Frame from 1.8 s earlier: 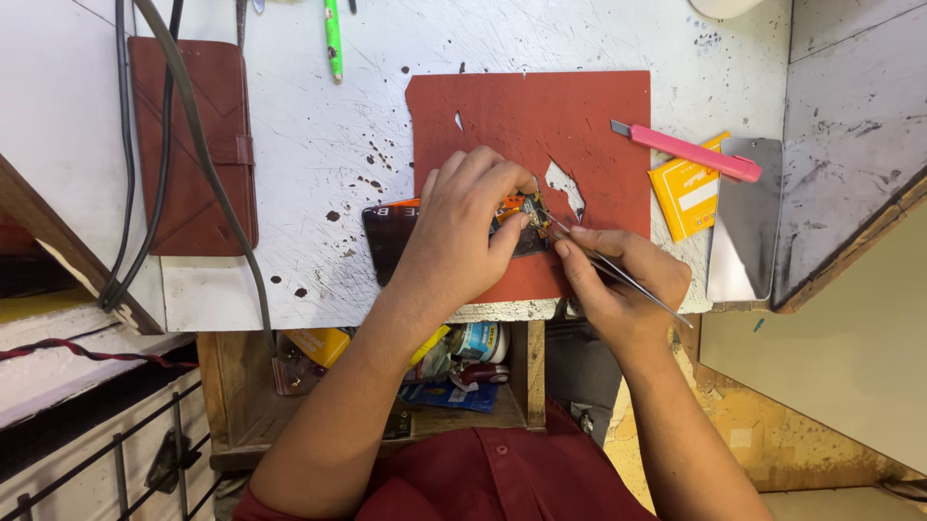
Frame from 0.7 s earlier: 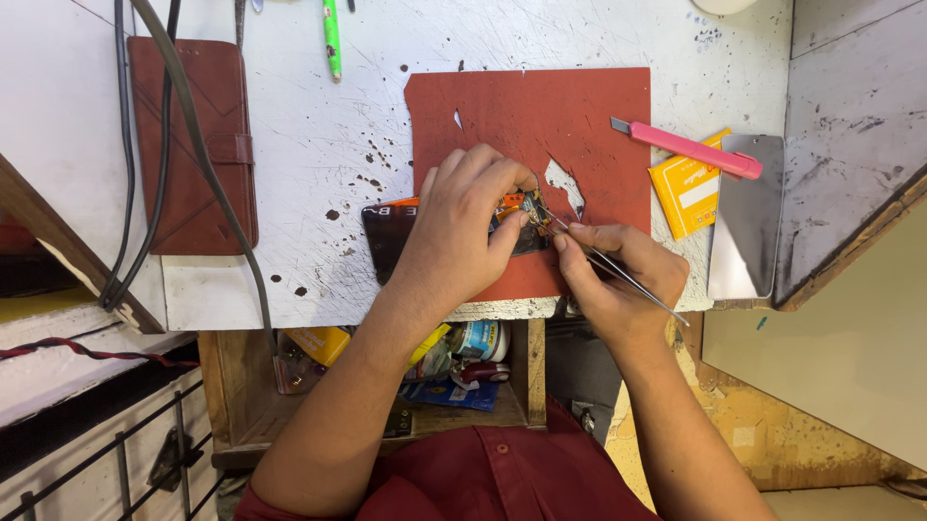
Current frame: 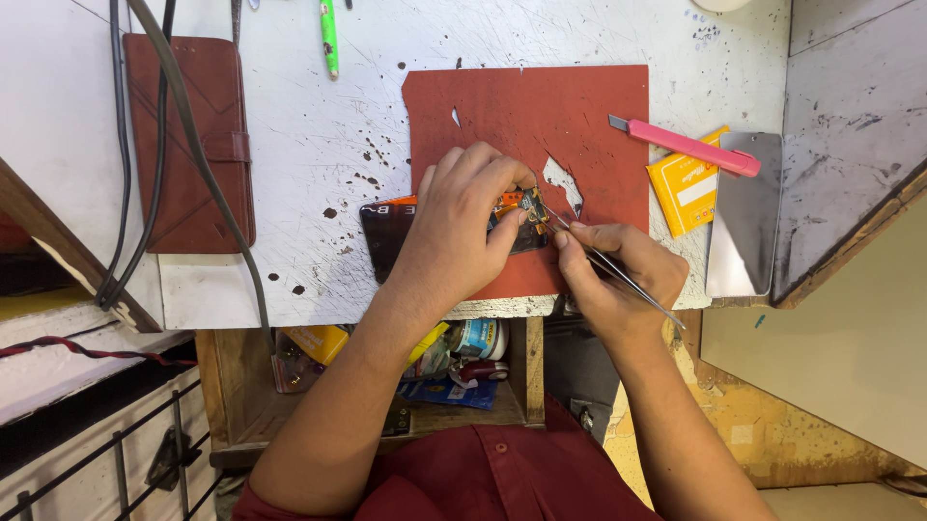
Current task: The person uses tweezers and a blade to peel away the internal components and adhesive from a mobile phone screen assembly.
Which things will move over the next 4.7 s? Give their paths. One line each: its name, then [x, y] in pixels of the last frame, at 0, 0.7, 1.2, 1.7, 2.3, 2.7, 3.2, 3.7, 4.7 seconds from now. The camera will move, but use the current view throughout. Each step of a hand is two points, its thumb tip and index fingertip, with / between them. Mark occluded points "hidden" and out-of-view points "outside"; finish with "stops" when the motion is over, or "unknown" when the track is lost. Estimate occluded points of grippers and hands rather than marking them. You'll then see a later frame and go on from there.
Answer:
phone screen assembly with orange flex cable: [453, 233] [453, 233] [453, 233] [454, 233] [453, 225] [452, 214] [454, 210] [464, 199] [456, 191]
metal tweezers: [616, 269] [619, 265] [627, 251] [630, 246] [636, 237] [630, 237] [623, 238] [631, 242] [645, 235]
left hand: [521, 216]/[523, 187] [521, 216]/[525, 189] [520, 214]/[525, 189] [521, 216]/[525, 189] [478, 256]/[519, 175] [490, 259]/[535, 183] [456, 254]/[506, 174] [473, 247]/[524, 162] [520, 219]/[523, 214]
right hand: [565, 234]/[580, 233] [563, 239]/[575, 232] [573, 231]/[579, 225] [575, 229]/[582, 220] [592, 228]/[608, 209] [582, 231]/[594, 209] [577, 236]/[589, 213] [583, 235]/[598, 208] [586, 227]/[584, 220]

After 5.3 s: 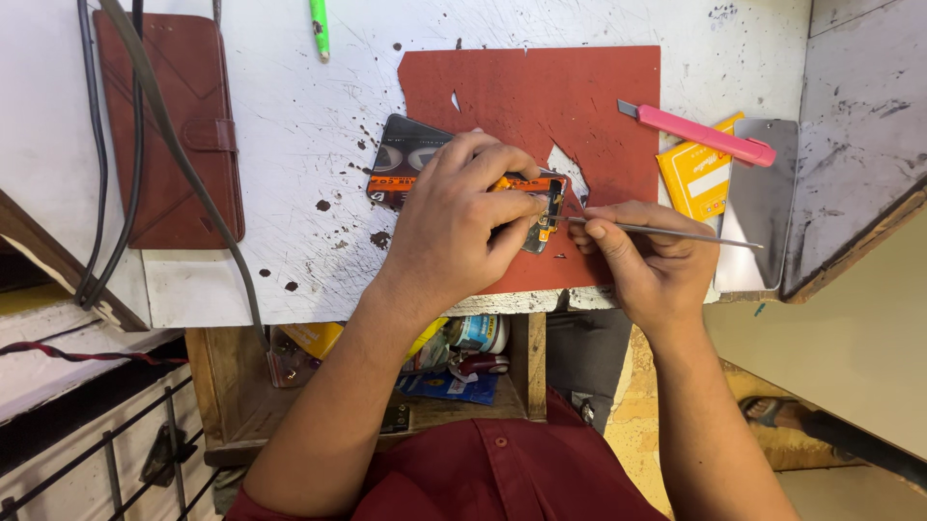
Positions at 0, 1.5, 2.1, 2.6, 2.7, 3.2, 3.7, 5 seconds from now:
metal tweezers: [656, 232] [660, 227] [652, 229] [650, 224] [651, 224] [656, 226] [650, 236] [638, 257]
right hand: [593, 221]/[591, 218] [596, 222]/[592, 212] [590, 225]/[587, 213] [590, 222]/[585, 208] [591, 223]/[586, 209] [595, 223]/[595, 206] [589, 224]/[590, 209] [576, 232]/[581, 216]

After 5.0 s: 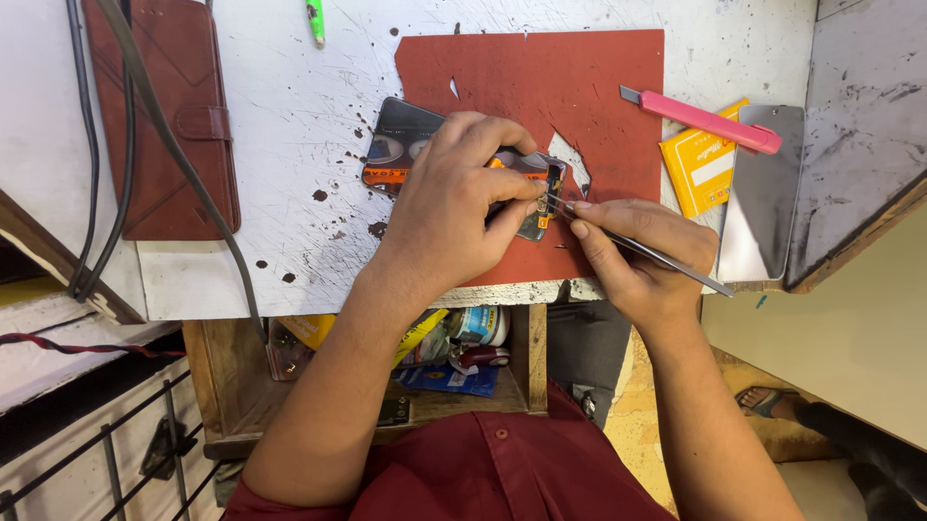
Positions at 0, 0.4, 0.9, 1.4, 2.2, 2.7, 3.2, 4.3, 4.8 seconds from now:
phone screen assembly with orange flex cable: [463, 169] [463, 170] [464, 169] [467, 185] [483, 201] [480, 222] [492, 225] [488, 214] [484, 215]
metal tweezers: [640, 247] [639, 250] [673, 230] [683, 223] [670, 223] [676, 232] [669, 227] [656, 245] [645, 245]
left hand: [532, 205]/[536, 198] [532, 205]/[536, 198] [533, 237]/[539, 185] [556, 220]/[542, 169] [557, 233]/[572, 185] [549, 253]/[561, 193] [552, 256]/[555, 203] [548, 162]/[559, 149] [547, 161]/[558, 149]
right hand: [578, 222]/[583, 206] [578, 223]/[583, 207] [616, 206]/[618, 191] [623, 206]/[623, 184] [613, 215]/[612, 189] [617, 222]/[616, 197] [617, 219]/[615, 194] [603, 210]/[619, 185] [592, 209]/[607, 190]

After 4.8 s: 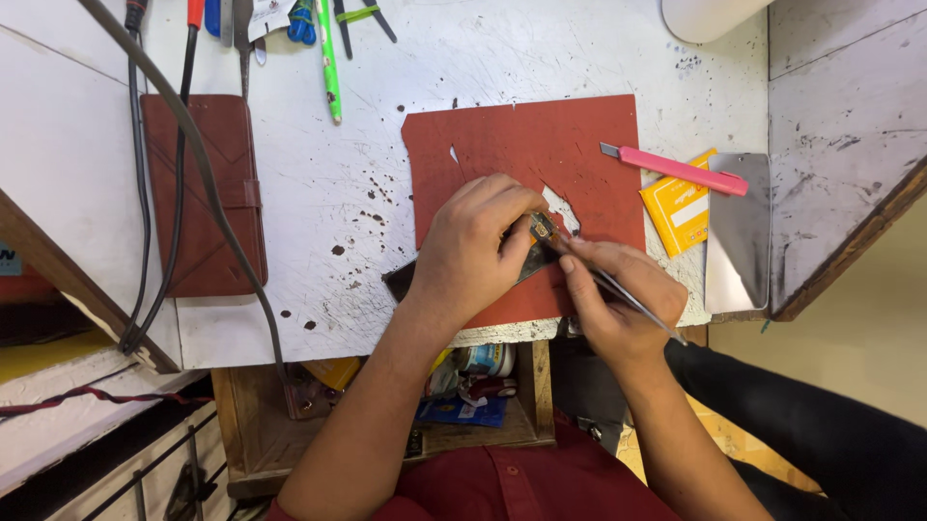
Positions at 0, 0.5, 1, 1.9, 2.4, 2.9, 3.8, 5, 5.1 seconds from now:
left hand: [524, 219]/[533, 208] [524, 220]/[533, 209] [531, 220]/[532, 209] [527, 220]/[531, 212] [533, 237]/[532, 213] [538, 248]/[532, 216] stops

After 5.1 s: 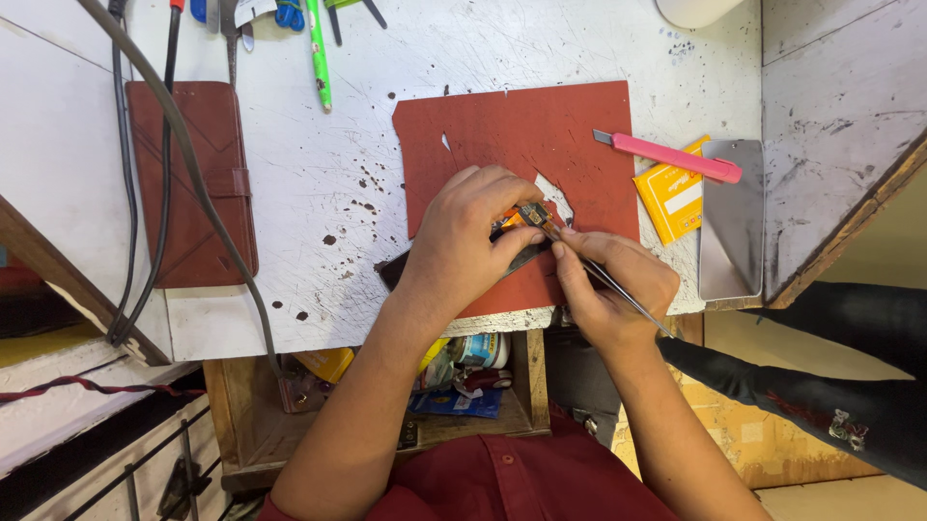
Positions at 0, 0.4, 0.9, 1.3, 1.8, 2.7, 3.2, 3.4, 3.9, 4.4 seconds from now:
metal tweezers: [610, 281] [610, 275] [608, 276] [625, 276] [628, 278] [626, 280] [630, 271] [630, 269] [622, 274] [619, 271]
left hand: [537, 234]/[532, 205] [535, 233]/[533, 203] [538, 237]/[531, 206] [526, 216]/[525, 210] [526, 218]/[529, 213] [536, 218]/[535, 213] [537, 227]/[534, 211] [535, 223]/[535, 214] [527, 209]/[517, 206] [523, 213]/[520, 210]
right hand: [560, 245]/[571, 236] [562, 241]/[575, 228] [562, 240]/[574, 229] [577, 239]/[590, 224] [581, 240]/[592, 226] [575, 242]/[587, 229] [579, 239]/[589, 224] [577, 242]/[584, 226] [572, 239]/[578, 224] [569, 238]/[577, 225]

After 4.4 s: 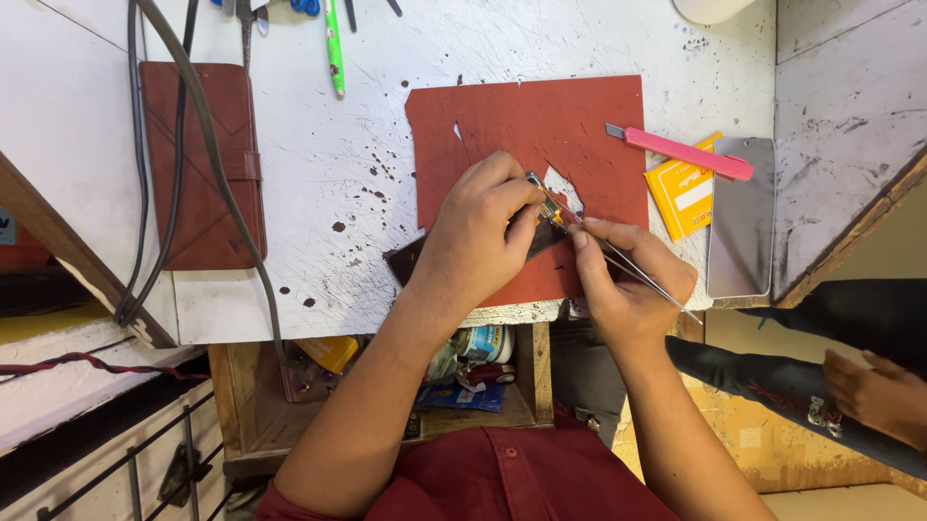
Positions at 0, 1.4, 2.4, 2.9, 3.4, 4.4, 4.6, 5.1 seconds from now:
phone screen assembly with orange flex cable: [474, 239] [474, 238] [473, 239] [475, 237] [473, 238] [492, 244] stops
metal tweezers: [632, 269] [626, 271] [620, 273] [642, 269] [625, 172] [643, 177] stops
pink utility knife: [682, 151] [682, 151] [682, 151] [682, 151] [682, 151] [569, 281] [577, 264] [576, 267]
left hand: [537, 210]/[534, 206] [535, 210]/[532, 207] [531, 210]/[532, 203] [532, 208]/[531, 206] [539, 206]/[531, 202] [520, 182]/[498, 183] [529, 175]/[497, 189] [494, 147]/[476, 169]
right hand: [582, 235]/[590, 222] [577, 234]/[586, 226] [569, 240]/[581, 232] [590, 233]/[607, 210] [613, 197]/[632, 187] [582, 261]/[554, 252] [590, 239]/[560, 232] [584, 266]/[572, 257]

